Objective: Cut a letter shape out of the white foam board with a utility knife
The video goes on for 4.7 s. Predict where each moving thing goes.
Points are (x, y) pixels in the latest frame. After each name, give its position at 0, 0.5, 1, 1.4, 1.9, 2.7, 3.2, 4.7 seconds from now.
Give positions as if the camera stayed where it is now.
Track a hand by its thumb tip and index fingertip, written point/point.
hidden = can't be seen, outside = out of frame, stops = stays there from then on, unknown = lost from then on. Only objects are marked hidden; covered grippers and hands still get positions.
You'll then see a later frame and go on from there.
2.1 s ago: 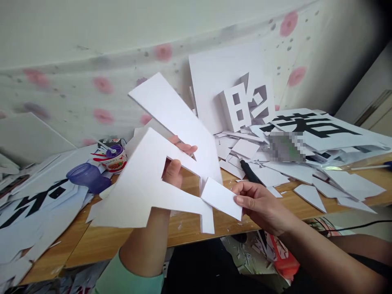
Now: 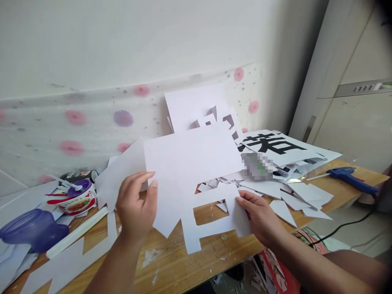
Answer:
large white foam board with letter cutouts: (191, 178) (196, 178) (181, 204) (165, 242) (161, 251) stops
black utility knife: (234, 206) (234, 206) (234, 206) (234, 206) (234, 206) (227, 206) (225, 200) (231, 210)
small rectangular white foam piece: hidden hidden (242, 196) (242, 196) (226, 188) hidden hidden hidden
right hand: (234, 196)/(232, 196) (238, 194)/(235, 193) (226, 214)/(225, 214) (208, 241)/(199, 236) (233, 190)/(232, 181) (218, 195)/(215, 190) (206, 200)/(206, 194) (211, 209)/(207, 205)

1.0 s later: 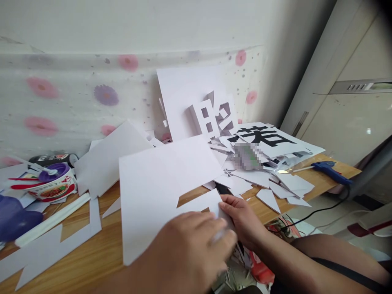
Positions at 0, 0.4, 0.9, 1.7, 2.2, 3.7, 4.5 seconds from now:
large white foam board with letter cutouts: (170, 192) (152, 229) (148, 236) (147, 235) (148, 236) (148, 236) (152, 239)
black utility knife: (223, 189) (223, 189) (223, 189) (218, 194) (216, 188) (220, 197) (203, 199)
small rectangular white foam piece: (234, 185) (234, 185) (218, 176) hidden hidden hidden hidden
right hand: (217, 202)/(216, 202) (197, 227)/(188, 222) (224, 179)/(224, 169) (209, 183)/(206, 178) (197, 188)/(197, 182) (202, 197)/(197, 192) (193, 194)/(191, 184)

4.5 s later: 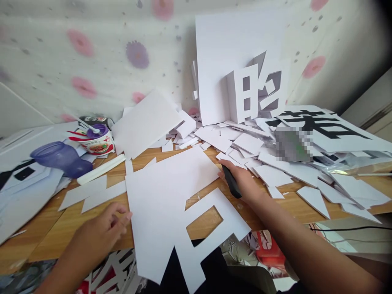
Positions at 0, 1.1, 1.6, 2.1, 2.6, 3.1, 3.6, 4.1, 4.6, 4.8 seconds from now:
large white foam board with letter cutouts: (176, 204) (165, 170) (174, 182) (181, 184) (188, 186) stops
black utility knife: (231, 180) (297, 186) (251, 189) (295, 187) (302, 264) (283, 264) (281, 269) (277, 284) (277, 292) (275, 292)
left hand: (134, 209)/(126, 215) (108, 186)/(94, 165) (148, 153)/(148, 155) unknown
right hand: (221, 173)/(218, 163) (248, 174)/(258, 156) (256, 179)/(246, 175) (269, 174)/(270, 163) (240, 235)/(229, 218) (231, 234)/(219, 220) (229, 233)/(217, 221) (230, 240)/(218, 227) (233, 246)/(222, 231) (233, 248)/(222, 232)

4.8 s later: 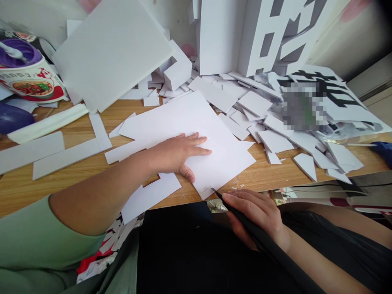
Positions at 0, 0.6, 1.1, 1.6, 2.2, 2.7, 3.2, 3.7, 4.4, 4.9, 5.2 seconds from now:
large white foam board with letter cutouts: (180, 148) (180, 148) (180, 148) (180, 148) (180, 148) (181, 144) (180, 141) (179, 144) (174, 143) stops
black utility knife: (269, 245) (270, 247) (267, 251) (267, 258) (275, 240) (274, 241) (319, 230) (278, 171) (226, 158) (215, 155) (218, 156)
right hand: (231, 211)/(223, 199) (234, 213)/(225, 201) (234, 216)/(228, 204) (238, 222)/(232, 212) (234, 207)/(227, 195) (237, 212)/(227, 199) (263, 206)/(256, 193) (225, 158)/(222, 146) (195, 151)/(192, 143) stops

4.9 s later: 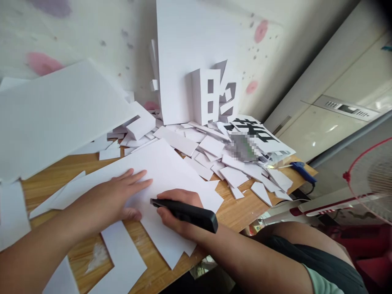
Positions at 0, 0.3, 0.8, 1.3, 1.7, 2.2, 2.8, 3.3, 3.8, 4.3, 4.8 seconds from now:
black utility knife: (185, 213) (187, 213) (194, 215) (193, 227) (195, 235) (207, 247) (218, 268) (232, 290) outside (244, 293) (216, 198)
left hand: (139, 213)/(149, 182) (139, 213)/(149, 183) (142, 219)/(157, 191) (143, 219)/(159, 192) (143, 219)/(160, 192) (144, 221)/(160, 190) stops
right hand: (156, 213)/(154, 202) (159, 215)/(155, 203) (162, 213)/(158, 203) (160, 219)/(155, 213) (164, 225)/(157, 216) (172, 233)/(166, 224) (181, 245)/(171, 235) (195, 259)/(183, 247) (204, 276)/(187, 262) (221, 276)/(208, 261) (182, 205)/(173, 195)

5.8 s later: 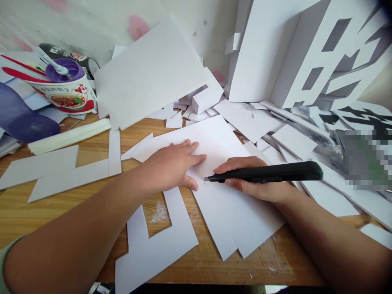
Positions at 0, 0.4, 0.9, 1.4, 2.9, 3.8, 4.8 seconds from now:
black utility knife: (265, 174) (267, 172) (268, 174) (274, 175) (287, 212) (288, 243) outside
left hand: (200, 188)/(205, 156) (198, 187)/(204, 155) (199, 185)/(205, 156) (199, 186)/(204, 155) (196, 184)/(210, 186) stops
right hand: (227, 183)/(216, 173) (227, 183)/(216, 173) (226, 185)/(214, 176) (233, 185)/(221, 178) (232, 193)/(229, 182) (234, 208)/(229, 198) (267, 260)/(260, 242)

